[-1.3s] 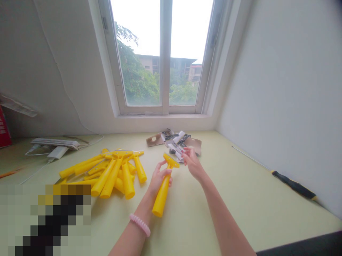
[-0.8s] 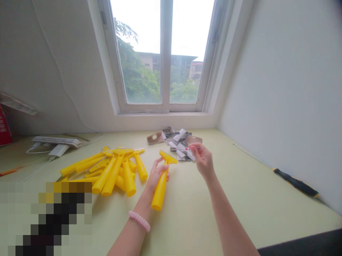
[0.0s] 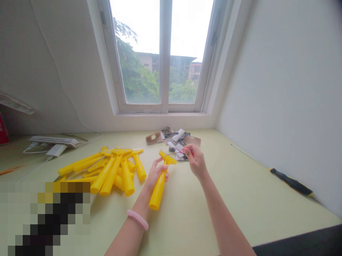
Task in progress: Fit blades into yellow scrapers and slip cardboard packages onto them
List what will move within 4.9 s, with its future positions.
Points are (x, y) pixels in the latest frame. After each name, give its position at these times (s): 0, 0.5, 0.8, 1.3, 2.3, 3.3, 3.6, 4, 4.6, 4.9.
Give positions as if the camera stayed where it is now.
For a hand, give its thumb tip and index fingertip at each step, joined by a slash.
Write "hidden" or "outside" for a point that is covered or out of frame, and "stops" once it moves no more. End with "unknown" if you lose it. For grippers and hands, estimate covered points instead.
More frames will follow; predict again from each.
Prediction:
small screwdriver: (183, 151) (184, 154) (185, 153) (184, 154) (183, 153) (182, 154) (181, 154) (181, 155) (182, 155) (198, 152)
right hand: (185, 149)/(184, 152) (186, 149)/(185, 154) (188, 149)/(185, 148) (189, 150)/(187, 149) (186, 151)/(186, 151) (185, 150)/(186, 150) (183, 151)/(184, 153) (185, 150)/(186, 152) (182, 151)/(186, 156) (197, 147)/(197, 147)

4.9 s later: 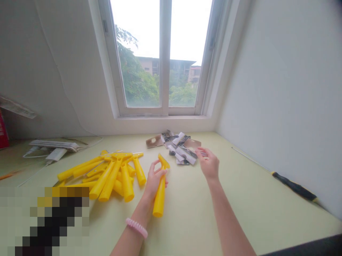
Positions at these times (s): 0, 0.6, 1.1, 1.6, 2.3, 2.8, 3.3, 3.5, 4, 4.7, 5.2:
yellow scraper: (161, 187) (161, 185) (159, 184) (156, 168) (158, 164) (182, 172) (182, 184) (186, 182) (189, 181) (226, 192) (238, 197)
small screwdriver: (199, 157) (210, 162) (218, 165) stops
printed cardboard sleeve: (186, 154) (186, 154) (186, 154) (186, 163) (176, 174) (176, 164) (171, 165) (173, 165) (168, 172) (206, 175) (218, 172)
left hand: (167, 169)/(161, 160) (165, 167)/(161, 160) (163, 165)/(161, 160) (148, 159)/(149, 154) (153, 159)/(155, 160) (171, 167)/(172, 166) (160, 161)/(165, 160) (165, 163)/(166, 160) (168, 172)/(162, 162) (163, 173)/(160, 162) (135, 169)/(129, 164)
right hand: (197, 151)/(197, 151) (208, 162)/(209, 158) (187, 160)/(195, 154) (194, 162)/(188, 155) (186, 168)/(181, 164) (183, 158)/(181, 155) (177, 163)/(183, 152) (177, 165)/(182, 153) (188, 187)/(182, 156) (208, 173)/(205, 170) (197, 161)/(197, 159)

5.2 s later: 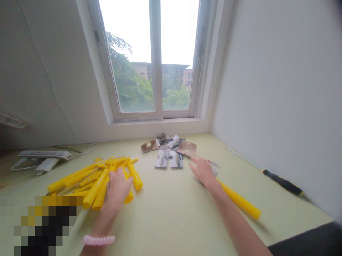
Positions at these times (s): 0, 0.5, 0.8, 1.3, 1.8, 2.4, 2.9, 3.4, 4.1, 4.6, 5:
yellow scraper: (124, 184) (144, 162) (145, 165) (143, 163) (145, 163) (144, 163) (141, 161) (149, 168) (149, 170) (166, 162) (170, 162)
printed cardboard sleeve: (177, 160) (175, 158) (175, 154) (171, 155) (166, 169) (163, 162) (157, 185) (163, 180) (164, 173) (151, 164) (152, 166)
left hand: (129, 175)/(123, 171) (147, 160)/(141, 152) (147, 163)/(143, 155) (140, 163)/(138, 154) (143, 163)/(140, 154) (142, 162)/(137, 153) (143, 162)/(131, 152) (156, 168)/(158, 167) (162, 170)/(165, 169) (150, 165)/(149, 157) (144, 163)/(149, 158)
right hand: (191, 163)/(192, 161) (177, 164)/(181, 163) (180, 161)/(182, 159) (176, 163)/(176, 157) (177, 169)/(174, 170) (176, 164)/(173, 165) (172, 172)/(163, 174) (171, 164)/(164, 164) (166, 163)/(168, 154) (181, 154)/(181, 157) (185, 152)/(185, 155)

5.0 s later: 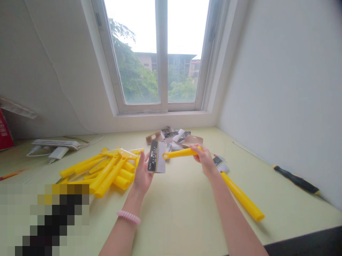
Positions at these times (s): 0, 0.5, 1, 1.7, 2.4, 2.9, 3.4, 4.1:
yellow scraper: (176, 154) (193, 176) (239, 173) (254, 177) (250, 175) stops
yellow scraper: (111, 175) (111, 175) (111, 175) (110, 174) (144, 157) (145, 156) (151, 154) (158, 156)
printed cardboard sleeve: (157, 157) (170, 167) (214, 153) (217, 163) (224, 158) stops
printed cardboard sleeve: (165, 151) (165, 151) (165, 151) (165, 151) (164, 152) (165, 154) (166, 179) (160, 176)
left hand: (149, 154)/(154, 150) (170, 166)/(172, 159) (149, 161)/(150, 156) (121, 165)/(119, 164) (147, 152)/(144, 148) (144, 153)/(142, 149) (153, 154)/(148, 149) (160, 158)/(159, 151)
right hand: (191, 145)/(191, 148) (178, 161)/(178, 150) (221, 152)/(222, 149) (227, 158)/(228, 157) (165, 154)/(170, 155) (170, 156)/(169, 157) (176, 169)/(173, 174) (171, 164)/(167, 166)

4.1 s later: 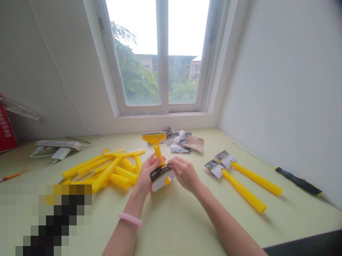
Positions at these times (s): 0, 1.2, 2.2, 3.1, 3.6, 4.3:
yellow scraper: (159, 156) (154, 169) (178, 160) (210, 187) (231, 184) (249, 182)
yellow scraper: (107, 173) (107, 173) (107, 173) (107, 173) (106, 173) (144, 153)
printed cardboard sleeve: (162, 176) (177, 167) (170, 157) (192, 167) (209, 162) (223, 159)
left hand: (161, 159)/(160, 152) (169, 164)/(167, 162) (163, 162)/(163, 160) (181, 164)/(176, 167) (119, 164)/(116, 163) (147, 150)/(146, 144)
right hand: (173, 165)/(168, 167) (181, 168)/(183, 162) (189, 168)/(187, 160) (194, 167)/(193, 157) unknown

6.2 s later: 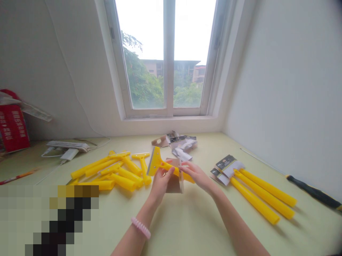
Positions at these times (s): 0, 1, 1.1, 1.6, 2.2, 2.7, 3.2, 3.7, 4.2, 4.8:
yellow scraper: (170, 169) (189, 172) (189, 171) (204, 186) (261, 185) stops
yellow scraper: (144, 169) (144, 169) (144, 169) (144, 169) (143, 167) (154, 150) (157, 158) (158, 160) (155, 164) (153, 163)
printed cardboard sleeve: (174, 176) (170, 169) (170, 172) (180, 181) (229, 166) (237, 168) stops
printed cardboard sleeve: (182, 154) (182, 154) (182, 154) (182, 154) (182, 154) (181, 152) (180, 157) (178, 165) (180, 160) (181, 162)
left hand: (174, 168)/(172, 161) (173, 177)/(161, 156) (172, 175)/(163, 157) (178, 172)/(180, 167) (148, 167)/(145, 163) (156, 161)/(154, 155) (156, 156)/(159, 155) (170, 161)/(166, 159) (169, 161)/(166, 160) (167, 159)/(165, 159)
right hand: (181, 168)/(178, 165) (193, 172)/(196, 174) (194, 171)/(196, 173) (186, 176)/(184, 160) (235, 163)/(236, 161) (183, 159)/(183, 151) unknown

